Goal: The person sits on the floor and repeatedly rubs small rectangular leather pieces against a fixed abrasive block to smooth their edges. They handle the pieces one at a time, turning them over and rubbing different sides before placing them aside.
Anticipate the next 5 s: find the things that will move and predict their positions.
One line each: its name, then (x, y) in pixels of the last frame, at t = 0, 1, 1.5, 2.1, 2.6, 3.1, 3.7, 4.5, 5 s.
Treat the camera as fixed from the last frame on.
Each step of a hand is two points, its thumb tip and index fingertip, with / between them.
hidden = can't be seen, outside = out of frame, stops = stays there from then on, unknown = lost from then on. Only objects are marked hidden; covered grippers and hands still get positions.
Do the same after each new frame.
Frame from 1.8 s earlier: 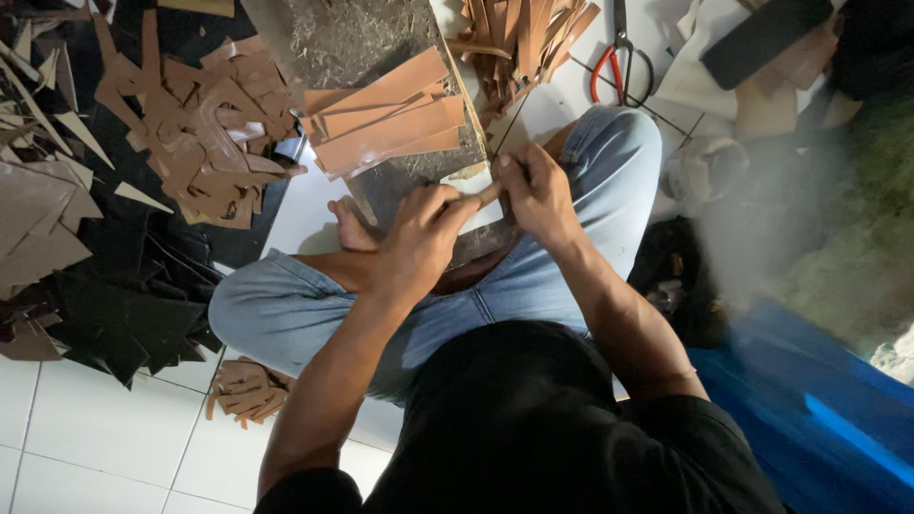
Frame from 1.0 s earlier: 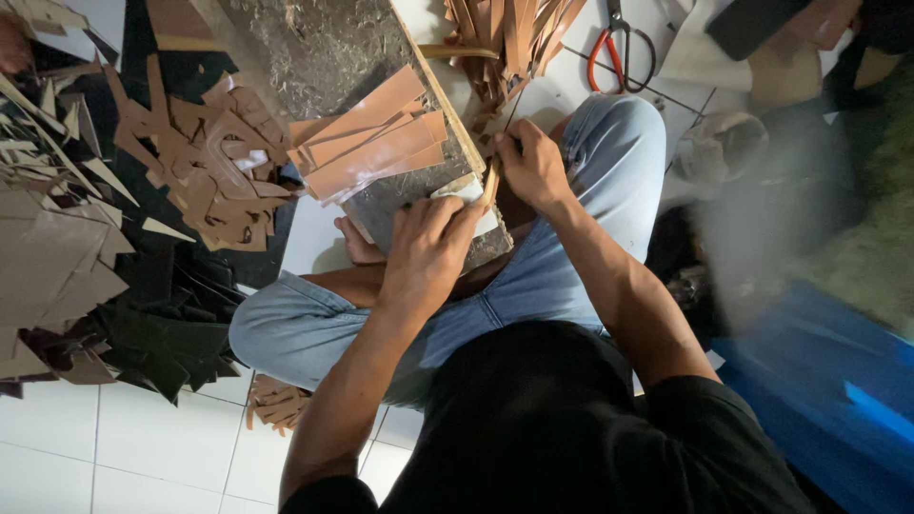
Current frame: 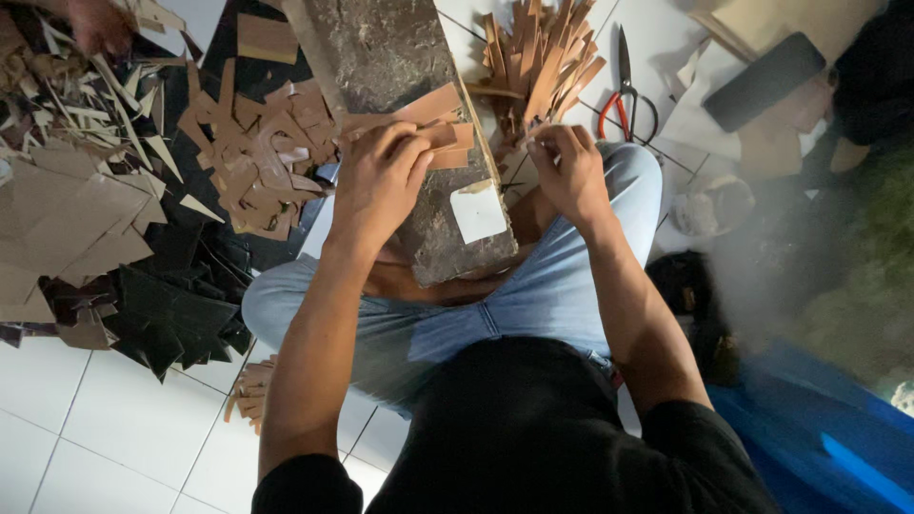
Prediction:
tan leather strip: (433, 138) (482, 210) (488, 196) (492, 211) (508, 185) (519, 178) (474, 202) (481, 205) (484, 203)
left hand: (431, 156)/(425, 143) (456, 226)/(466, 206) (472, 221)/(481, 197) (461, 226)/(486, 196) (475, 217)/(490, 191) (487, 201)/(491, 187) (468, 227)/(465, 205) (459, 231)/(466, 213) (473, 222)/(478, 209)
right hand: (533, 148)/(539, 138) (501, 212)/(483, 195) (497, 178)/(503, 182) (512, 166)/(517, 168) (527, 133)/(535, 141) (561, 174)/(572, 170) (492, 205)/(482, 187) (509, 223)/(489, 200) (493, 189)/(499, 194)

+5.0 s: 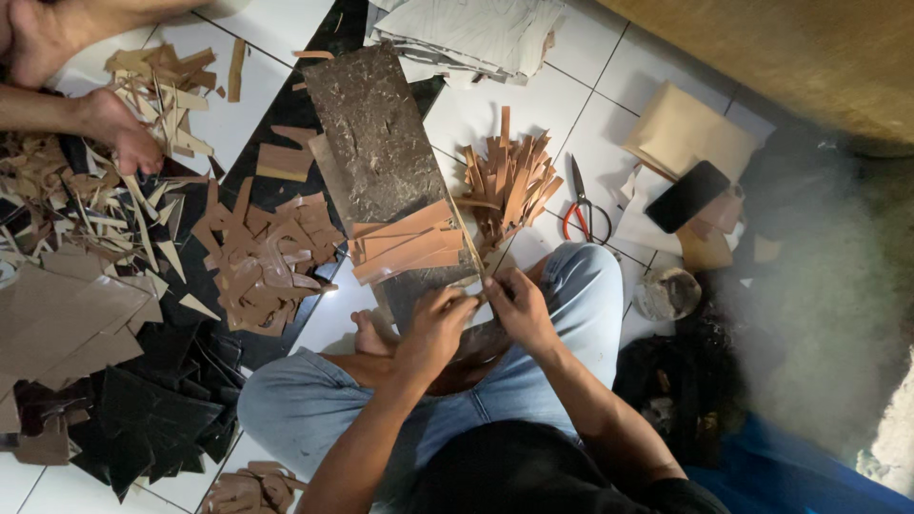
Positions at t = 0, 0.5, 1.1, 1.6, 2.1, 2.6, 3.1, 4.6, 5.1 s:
tan leather strip: (480, 297) (487, 301) (488, 306) (491, 297) (520, 264) hidden hidden hidden hidden
tan leather strip: (401, 256) (401, 256) (401, 256) (401, 256) (401, 256) (423, 250) (461, 309) (485, 311) (484, 313)
left hand: (472, 313)/(476, 301) (468, 326)/(475, 314) (473, 323)/(486, 302) (475, 327)/(492, 305) (478, 319)/(485, 290) (423, 274)/(420, 252) (448, 315)/(456, 295) (470, 336)/(477, 319) (468, 336)/(479, 322)
right hand: (488, 284)/(493, 289) (497, 292)/(505, 302) (501, 276)/(503, 283) (501, 266)/(507, 269) (552, 231)/(557, 232) (511, 268)/(518, 257) (516, 291)/(513, 275) (491, 307)/(494, 302) (494, 302)/(497, 303)

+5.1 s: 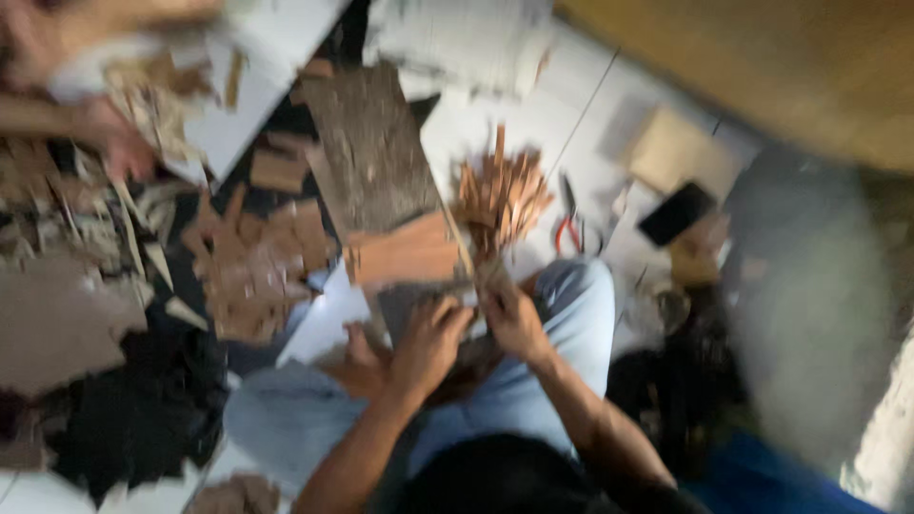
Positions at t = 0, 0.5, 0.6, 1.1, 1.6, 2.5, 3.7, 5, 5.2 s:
tan leather strip: (476, 304) (483, 314) (484, 311) (485, 299) (482, 292) (474, 296) (477, 312) (497, 296) (527, 263)
left hand: (460, 324)/(471, 310) (464, 325)/(477, 310) (464, 324)/(482, 305) (465, 325)/(479, 302) (479, 302)/(480, 291) (459, 317)/(463, 297) (458, 323)/(467, 312) (480, 327)/(496, 297) (467, 314)/(473, 286)
right hand: (486, 294)/(489, 296) (496, 280)/(499, 280) (498, 280)/(502, 280) (499, 266)/(503, 265) (554, 274)/(557, 277) (484, 304)/(478, 290) (485, 287)/(491, 299) (515, 263)/(519, 265) (559, 228)/(558, 227)

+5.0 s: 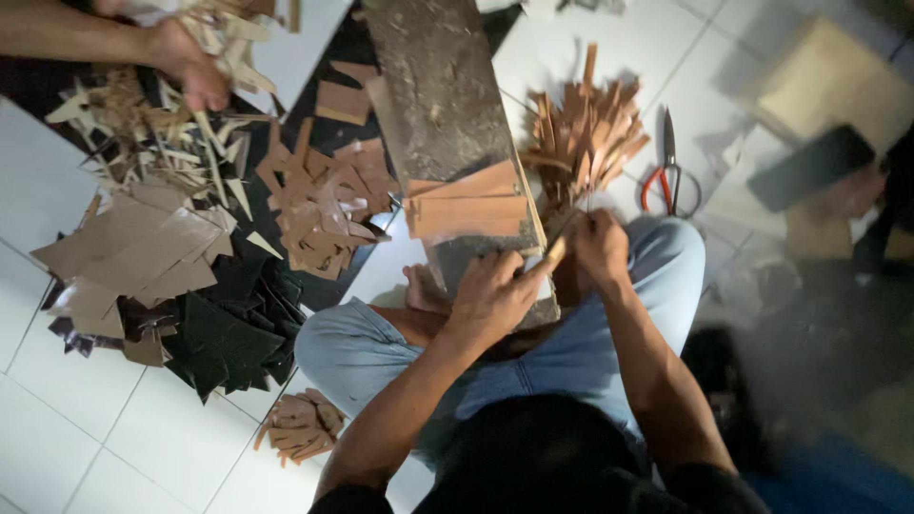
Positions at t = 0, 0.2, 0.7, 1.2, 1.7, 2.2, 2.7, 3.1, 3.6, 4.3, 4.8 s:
tan leather strip: (557, 250) (596, 219) hidden hidden hidden hidden hidden hidden hidden hidden hidden
tan leather strip: (466, 213) (466, 213) (494, 194) (492, 191) (523, 263) (520, 255) (523, 246) (530, 240) (531, 248) (539, 246) (543, 224)
left hand: (535, 283)/(558, 255) (522, 267)/(534, 239) (490, 226)/(489, 197) (490, 209)/(493, 189) (500, 272)/(520, 245) (514, 273)/(517, 252) (513, 262)/(514, 247) (518, 258)/(520, 242) (508, 260)/(521, 248) (518, 266)/(530, 248) (530, 263)/(534, 241)
right hand: (583, 216)/(587, 219) (643, 183)/(641, 181) (572, 234)/(578, 222) (582, 239)/(584, 228) (578, 243)/(577, 230) (533, 259)/(529, 249) (546, 258)/(531, 240) (546, 231)/(547, 225) (545, 230)/(550, 239) (556, 220)/(562, 228) (628, 216)/(633, 220)

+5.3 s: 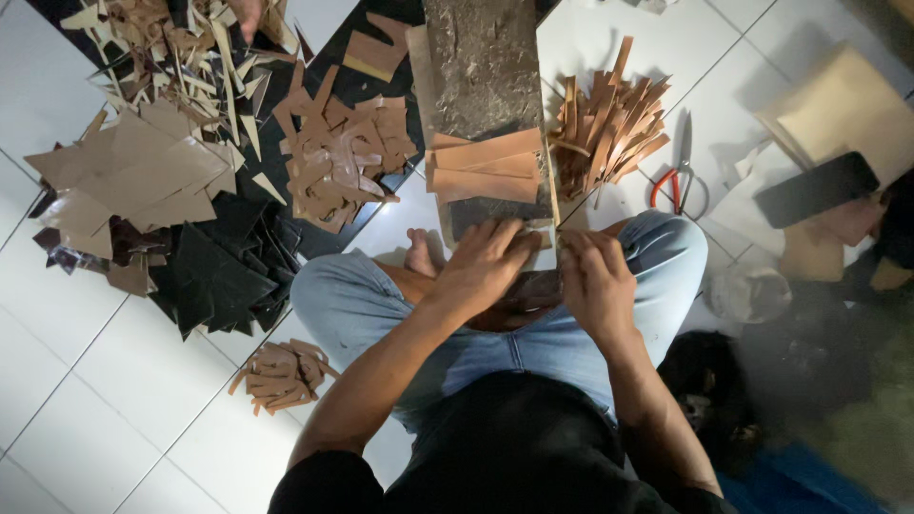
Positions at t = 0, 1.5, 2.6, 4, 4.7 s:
left hand: (518, 265)/(532, 238) (535, 253)/(550, 238) (548, 263)/(567, 246) (533, 245)/(542, 231) (527, 257)/(541, 245)
right hand: (569, 254)/(571, 238) (561, 229)/(558, 234) (571, 226)/(575, 233) (570, 246)/(564, 229) (576, 264)/(565, 239)

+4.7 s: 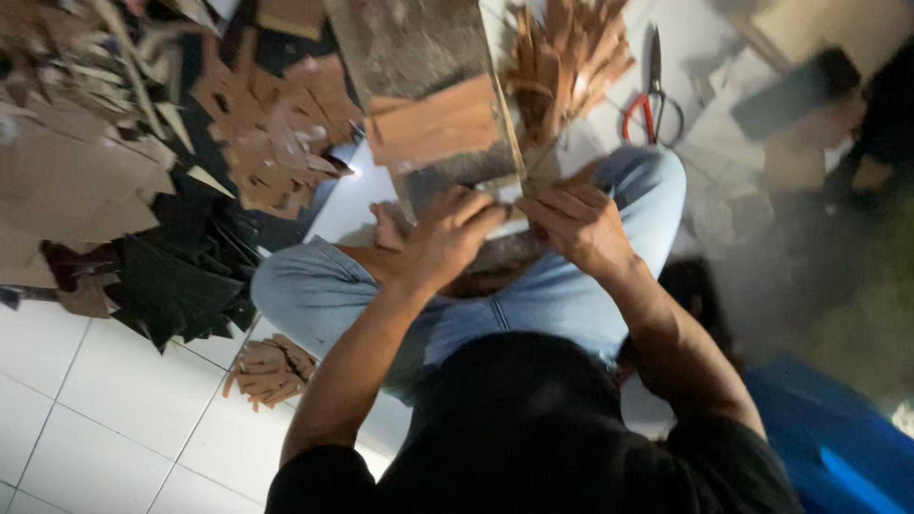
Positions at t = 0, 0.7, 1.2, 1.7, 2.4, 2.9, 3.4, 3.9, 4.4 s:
tan leather strip: (514, 210) (516, 211) (522, 211) (526, 203) (519, 171) (500, 202) (505, 206) (511, 201) (518, 209)
left hand: (490, 226)/(502, 212) (493, 225)/(509, 210) (497, 231)/(522, 212) (500, 229)/(532, 197) (517, 198)/(529, 189) (482, 225)/(492, 202) (491, 227)/(495, 212) (502, 224)/(508, 205) (489, 232)/(513, 210)
right hand: (543, 225)/(525, 201) (528, 189)/(534, 202) (535, 184)/(544, 196) (541, 170)/(543, 170) (501, 273)/(504, 268) (514, 207)/(510, 190) (526, 212)/(511, 198) (517, 187)/(523, 194) (531, 186)/(538, 196)

